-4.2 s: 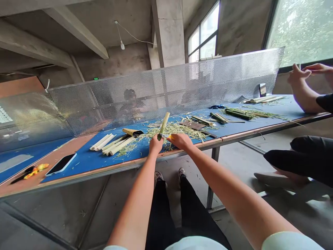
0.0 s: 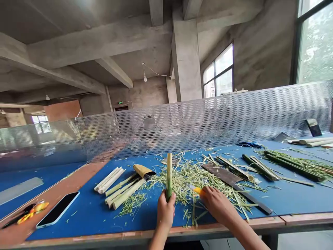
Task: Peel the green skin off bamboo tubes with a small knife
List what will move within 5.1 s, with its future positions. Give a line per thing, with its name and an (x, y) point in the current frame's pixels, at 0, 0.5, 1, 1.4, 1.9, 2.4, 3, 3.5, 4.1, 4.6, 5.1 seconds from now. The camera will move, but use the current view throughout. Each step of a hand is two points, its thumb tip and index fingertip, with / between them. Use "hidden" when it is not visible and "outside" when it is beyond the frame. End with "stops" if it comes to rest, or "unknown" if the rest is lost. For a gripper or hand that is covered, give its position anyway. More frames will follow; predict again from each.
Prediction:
partly peeled bamboo tube: (169, 176) (173, 156) (177, 160) (178, 162) stops
small yellow utility knife: (197, 190) (183, 170) (182, 176) (182, 176) (183, 176) (182, 177) (183, 176) (188, 168) (184, 177) (183, 177) (186, 170)
left hand: (176, 193)/(174, 199) (176, 167)/(174, 168) (175, 174)/(176, 174) (176, 175)/(176, 175) (178, 175)/(176, 176) (179, 175)/(177, 177) (179, 173)/(176, 178) (177, 176)/(176, 177) (180, 175)/(177, 176) (180, 175)/(177, 178) (180, 174)/(176, 180)
right hand: (202, 197)/(202, 198) (183, 168)/(184, 167) (182, 178)/(185, 178) (180, 179)/(186, 178) (182, 178)/(187, 177) (181, 179)/(186, 179) (179, 178)/(185, 178) (188, 170)/(192, 174) (181, 179)/(188, 181) (180, 179)/(187, 179) (183, 172)/(189, 175)

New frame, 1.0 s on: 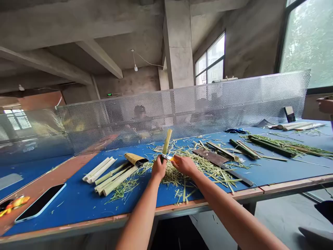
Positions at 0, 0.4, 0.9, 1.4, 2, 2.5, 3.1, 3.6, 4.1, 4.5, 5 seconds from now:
small yellow utility knife: (171, 160) (171, 160) (173, 160) (172, 161) (173, 160) (178, 152) (174, 160) (173, 160) (176, 154) (177, 155) (173, 160)
right hand: (172, 162)/(175, 161) (170, 162)/(176, 161) (171, 161)/(176, 161) (170, 163)/(176, 162) (169, 161)/(175, 162) (177, 154)/(182, 158) (170, 162)/(177, 165) (169, 162)/(177, 163) (173, 156)/(179, 159) (174, 157)/(180, 160) (170, 162)/(177, 162)

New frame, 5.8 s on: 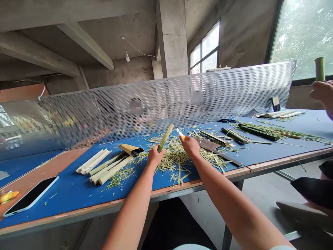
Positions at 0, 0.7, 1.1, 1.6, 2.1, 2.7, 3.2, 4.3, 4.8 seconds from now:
small yellow utility knife: (181, 135) (171, 142) (183, 136) (177, 138) (172, 142) (182, 136) (175, 140) (188, 134) (171, 147)
right hand: (179, 136)/(183, 142) (169, 144)/(175, 147) (181, 136)/(184, 141) (175, 140)/(180, 144) (171, 142)/(177, 144) (180, 137)/(183, 143) (172, 141)/(178, 144) (186, 134)/(189, 140) (169, 148)/(175, 152)

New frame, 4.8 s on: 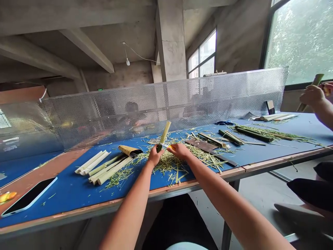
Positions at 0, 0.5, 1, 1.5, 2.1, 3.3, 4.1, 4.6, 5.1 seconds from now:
small yellow utility knife: (170, 148) (167, 148) (165, 146) (176, 139) (167, 150) (168, 150) (165, 147) (166, 146) (177, 137)
right hand: (167, 149)/(173, 152) (164, 150)/(170, 153) (162, 148)/(169, 151) (175, 139)/(178, 145) (165, 151)/(171, 154) (164, 151)/(171, 154) (163, 148)/(169, 149) (163, 147)/(170, 149) (176, 137)/(180, 142)

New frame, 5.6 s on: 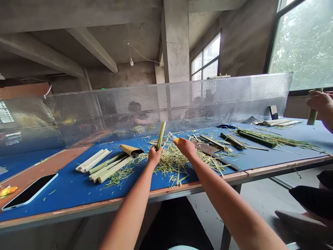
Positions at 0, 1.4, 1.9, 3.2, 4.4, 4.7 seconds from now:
small yellow utility knife: (175, 140) (171, 145) (174, 142) (173, 141) (169, 150) (168, 149)
right hand: (174, 142)/(178, 145) (169, 146)/(173, 149) (171, 143)/(170, 142) (174, 147)/(172, 137) (166, 152)/(171, 152) (166, 150)/(171, 150)

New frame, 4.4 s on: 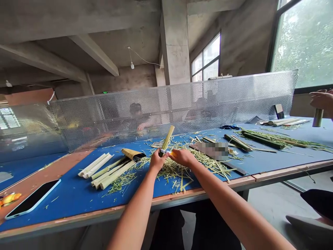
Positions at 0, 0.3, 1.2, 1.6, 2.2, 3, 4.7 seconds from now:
small yellow utility knife: (171, 154) (171, 153) (181, 141) (183, 142) (173, 155) (174, 148) (178, 146)
right hand: (169, 156)/(174, 156) (168, 154)/(174, 154) (182, 141)/(185, 145) (180, 143)/(184, 149) (170, 156)/(176, 159) (172, 150)/(177, 153) (175, 146)/(179, 151)

